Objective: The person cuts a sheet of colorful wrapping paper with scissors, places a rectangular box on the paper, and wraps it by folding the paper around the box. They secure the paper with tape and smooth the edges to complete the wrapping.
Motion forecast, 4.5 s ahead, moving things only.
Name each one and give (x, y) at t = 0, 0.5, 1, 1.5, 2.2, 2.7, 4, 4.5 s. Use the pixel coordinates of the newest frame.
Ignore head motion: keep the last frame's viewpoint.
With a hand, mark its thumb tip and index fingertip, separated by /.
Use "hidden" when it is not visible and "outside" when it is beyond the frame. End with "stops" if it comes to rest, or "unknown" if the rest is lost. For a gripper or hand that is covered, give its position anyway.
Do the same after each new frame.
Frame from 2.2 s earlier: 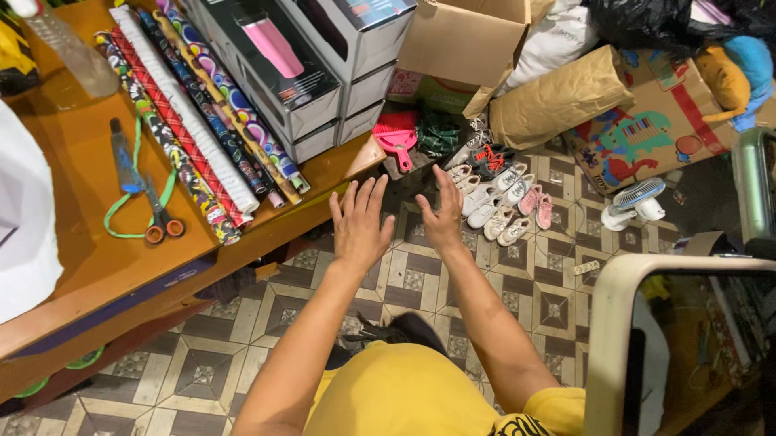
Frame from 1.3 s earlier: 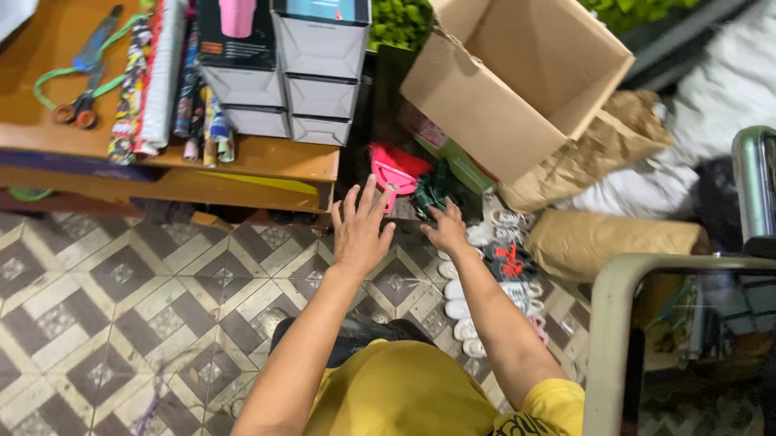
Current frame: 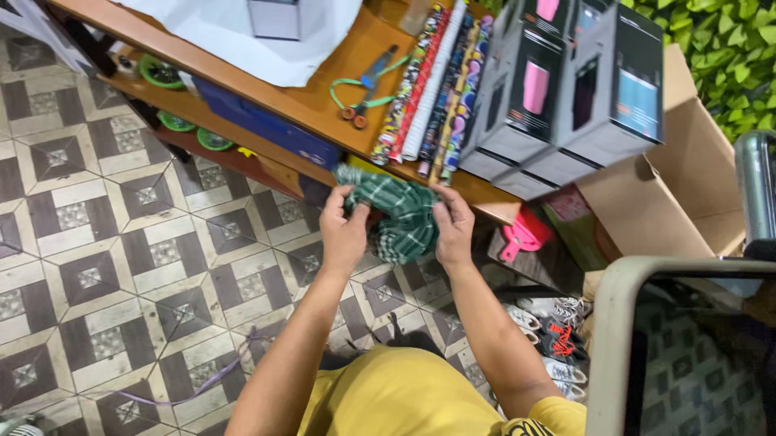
green plaid cloth: (394, 214) (325, 147) (350, 48) outside outside (311, 14) outside outside
black box with blue tumbler picture: (274, 17) (274, 17) (274, 17) (307, 17) (328, 33) (317, 67) (321, 55) (330, 47)
left hand: (365, 202)/(361, 191) (310, 128)/(306, 112) (274, 10)/outside (275, 28)/outside (275, 40)/outside (261, 53)/outside (261, 14)/outside outside/(250, 1)
right hand: (436, 200)/(432, 187) (371, 136)/(372, 129) (391, 31)/(382, 18) (313, 6)/outside (297, 21)/outside (325, 22)/outside (289, 9)/outside (271, 10)/outside

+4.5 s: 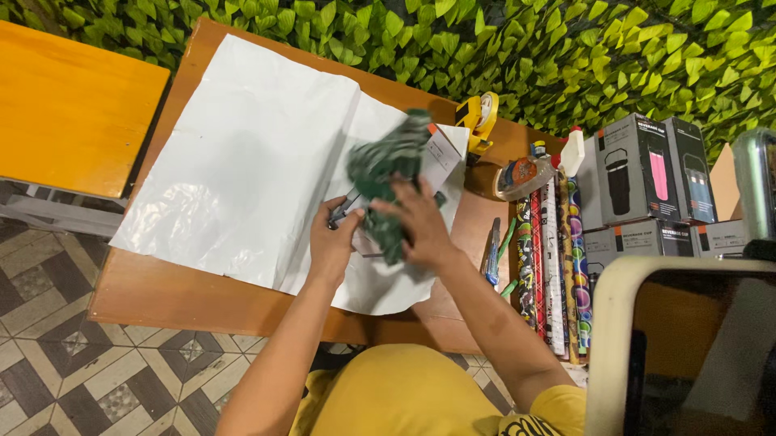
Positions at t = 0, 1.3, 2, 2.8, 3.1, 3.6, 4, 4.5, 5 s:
green plaid cloth: (388, 176) (465, 212) (373, 185) (462, 169) (465, 198) (441, 225) (491, 228) (488, 216) (437, 184)
black box with blue tumbler picture: (400, 184) (418, 172) (387, 186) (403, 200) (405, 188) (394, 166) (414, 180) stops
left hand: (358, 212)/(345, 201) (399, 248)/(367, 200) (358, 256)/(368, 224) (365, 261)/(381, 235) (374, 260)/(364, 212) (400, 240)/(366, 196) (406, 250)/(387, 213) (490, 238)/(498, 224) (444, 191)/(457, 173)
right hand: (393, 223)/(389, 185) (483, 186)/(471, 177) (385, 209)/(372, 188) (470, 130)/(452, 128) (486, 158)/(470, 156) (468, 205)/(466, 197) (523, 217)/(533, 198) (491, 260)/(506, 223) (466, 225)/(453, 207)

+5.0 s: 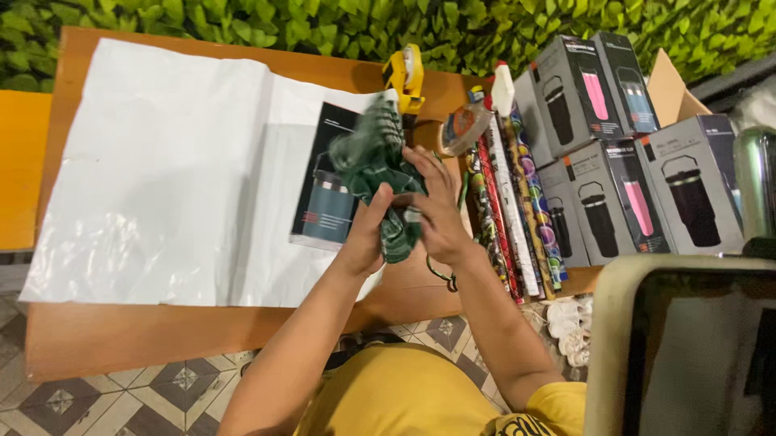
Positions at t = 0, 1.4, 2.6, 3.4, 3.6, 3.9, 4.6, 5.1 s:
green plaid cloth: (382, 176) outside stops
black box with blue tumbler picture: (330, 176) (330, 176) (351, 171) (341, 173) (341, 173) (341, 173) (341, 173) (303, 188)
chevron wrapping paper sheet with white back: (212, 182) (286, 170) (238, 167) (241, 168) (234, 165) (244, 161) (242, 157) (236, 151)
left hand: (385, 185)/(398, 161) (164, 211)/(150, 201) (339, 215)/(320, 187) (327, 267)/(301, 219) (334, 264)/(291, 202) (323, 258)/(289, 193) (340, 292)/(329, 262) (302, 257)/(301, 240)
right hand: (417, 214)/(400, 199) (252, 239)/(238, 203) (366, 238)/(382, 210) (383, 223)/(391, 203) (377, 233)/(375, 222) (371, 235)/(371, 232) (388, 223)/(373, 216) (376, 215)/(379, 214)

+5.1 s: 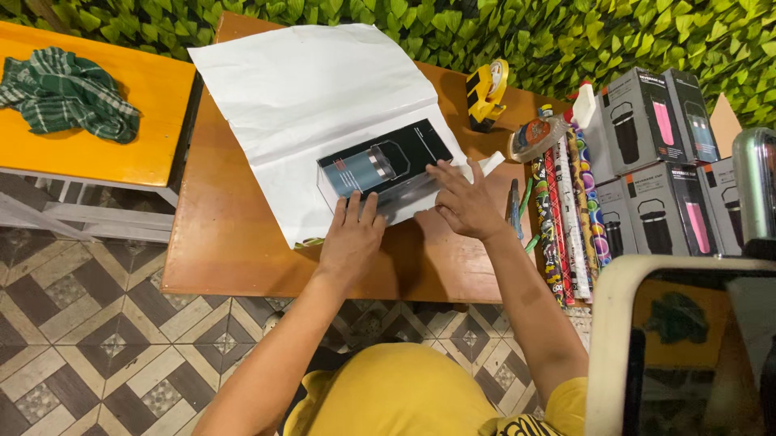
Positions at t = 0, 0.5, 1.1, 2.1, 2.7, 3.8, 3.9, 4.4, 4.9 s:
black box with blue tumbler picture: (386, 170) (388, 175) (387, 167) (387, 177) (397, 182) stops
chevron wrapping paper sheet with white back: (333, 127) (342, 128) (347, 135) (365, 143) (369, 153) (371, 159) stops
left hand: (371, 233)/(372, 218) (353, 210)/(358, 206) (346, 190)/(357, 186) (330, 185)/(335, 183) (347, 191)/(346, 187) (413, 239)/(418, 203) (415, 239)/(417, 203) (415, 219)/(415, 195) (417, 218)/(414, 194)
right hand: (440, 207)/(444, 207) (438, 195)/(439, 192) (431, 181)/(436, 178) (428, 199)/(437, 192) (439, 199)/(447, 198) (447, 200)/(444, 175) (454, 205)/(448, 169) (454, 212)/(447, 186) (453, 209)/(445, 186)

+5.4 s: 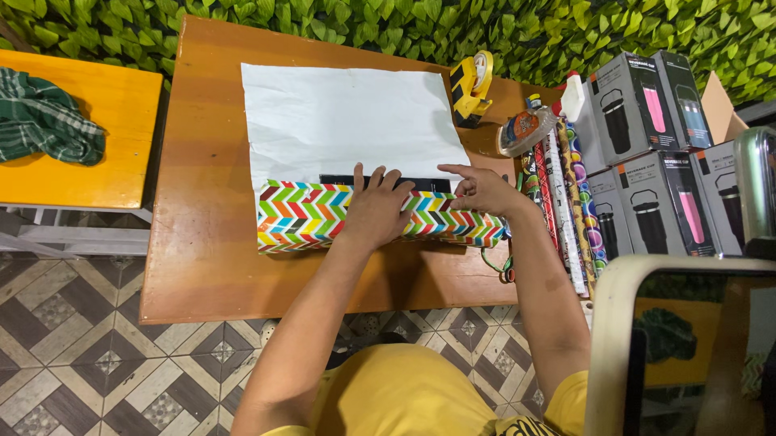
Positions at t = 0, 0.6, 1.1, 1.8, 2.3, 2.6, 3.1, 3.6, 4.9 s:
black box with blue tumbler picture: (384, 185) (384, 189) (384, 193) (379, 193) (375, 194) (383, 192) (375, 194) (370, 196) (361, 189)
chevron wrapping paper sheet with white back: (360, 159) (354, 167) (354, 172) (348, 173) (348, 175) (355, 171) (347, 173) (347, 174) (336, 170)
left hand: (408, 213)/(410, 187) (418, 209)/(412, 184) (416, 208)/(414, 182) (411, 204)/(410, 179) (408, 223)/(397, 204) (422, 245)/(410, 209) (430, 208)/(421, 186) (422, 204)/(416, 174) (413, 222)/(407, 195)
right hand: (452, 209)/(439, 172) (451, 202)/(436, 180) (448, 200)/(435, 180) (449, 196)/(435, 168) (425, 212)/(421, 204) (430, 210)/(426, 201) (503, 195)/(505, 183) (486, 184)/(480, 180) (421, 214)/(419, 208)

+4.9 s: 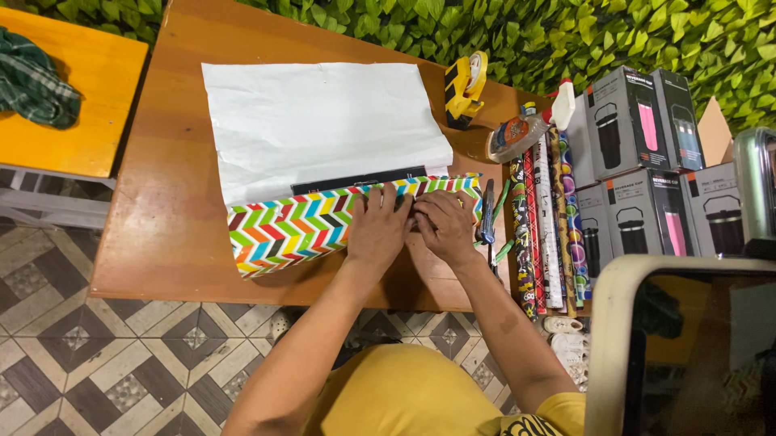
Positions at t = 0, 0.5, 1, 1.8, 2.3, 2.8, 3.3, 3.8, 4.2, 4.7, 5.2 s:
black box with blue tumbler picture: (359, 183) (367, 190) (348, 197) (350, 202) (351, 205) (348, 202) (343, 196) stops
chevron wrapping paper sheet with white back: (335, 161) (339, 169) (314, 169) (316, 169) (317, 170) (316, 173) (312, 170) stops
yellow tape dispenser: (464, 88) (464, 88) (464, 88) (464, 88) (464, 88) (464, 88) (464, 88) (465, 95) (459, 124) stops
left hand: (408, 220)/(405, 193) (427, 233)/(412, 198) (409, 253)/(398, 212) (392, 259)/(403, 199) (394, 260)/(403, 196) (394, 223)/(395, 190) (391, 219)/(398, 195) (391, 221)/(397, 199) (389, 217)/(395, 198) (387, 216)/(396, 197) (396, 208)/(384, 178)
right hand: (417, 213)/(416, 206) (517, 188)/(508, 180) (382, 155)/(365, 156) (373, 166)/(360, 156) (371, 162)/(361, 154) (410, 204)/(398, 182) (439, 134)/(440, 113) (449, 101)/(458, 89) (463, 141)/(460, 126) (478, 126)/(479, 120) (413, 161)/(399, 168)

